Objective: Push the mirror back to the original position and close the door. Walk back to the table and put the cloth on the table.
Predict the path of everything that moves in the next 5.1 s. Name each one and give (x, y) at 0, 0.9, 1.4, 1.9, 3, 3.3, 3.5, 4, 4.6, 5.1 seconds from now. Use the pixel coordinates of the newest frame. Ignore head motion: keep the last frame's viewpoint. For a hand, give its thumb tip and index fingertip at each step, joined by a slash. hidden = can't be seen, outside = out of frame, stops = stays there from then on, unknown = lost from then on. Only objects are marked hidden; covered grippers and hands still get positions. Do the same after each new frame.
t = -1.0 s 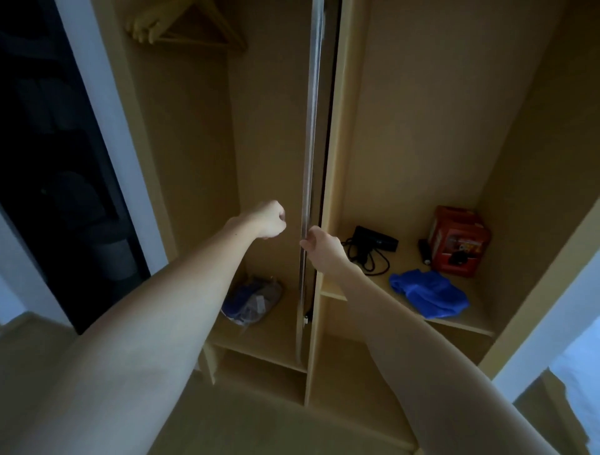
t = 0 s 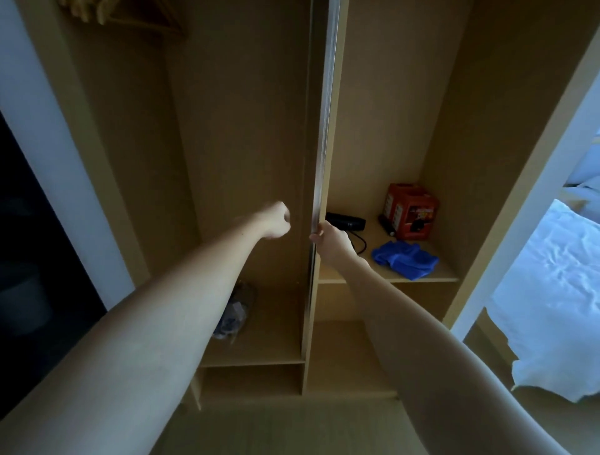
tall silver-framed sliding mirror: (320, 183) (312, 159) (309, 156) (314, 197) (314, 197) (314, 197) (314, 197) (314, 197) hidden hidden
blue cloth: (406, 259) (406, 259) (406, 259) (406, 259) (406, 259) (406, 259) (405, 256) (408, 262) (477, 339) outside
left hand: (284, 222)/(287, 218) (287, 201)/(291, 208) (288, 195)/(291, 201) (292, 201)/(295, 208) (375, 248)/(376, 251) (378, 249)/(380, 251) (377, 249)/(378, 252) (382, 246)/(384, 249) (460, 280)/(462, 283) outside
right hand: (314, 233)/(316, 234) (312, 206)/(313, 208) (311, 200)/(310, 206) (318, 208)/(320, 214) (406, 266)/(404, 257) (396, 273)/(394, 250) (397, 269)/(393, 251) (407, 264)/(405, 253) (496, 334)/(496, 329) outside

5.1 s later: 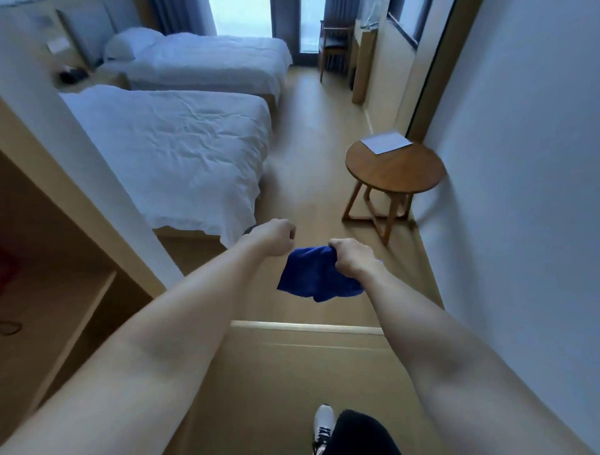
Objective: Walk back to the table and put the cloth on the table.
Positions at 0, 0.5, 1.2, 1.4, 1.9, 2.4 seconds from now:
blue cloth: (319, 273) (376, 233) (382, 179) (387, 167) (406, 149) (410, 151)
left hand: (288, 241)/(291, 246) (356, 201)/(357, 205) (367, 149)/(367, 153) (375, 140)/(376, 144) (390, 130)/(390, 134) (396, 130)/(396, 134)
right hand: (345, 255)/(332, 255) (400, 222)/(388, 221) (397, 173)/(389, 173) (402, 161)/(395, 159) (417, 145)/(412, 143) (409, 160)/(407, 160)

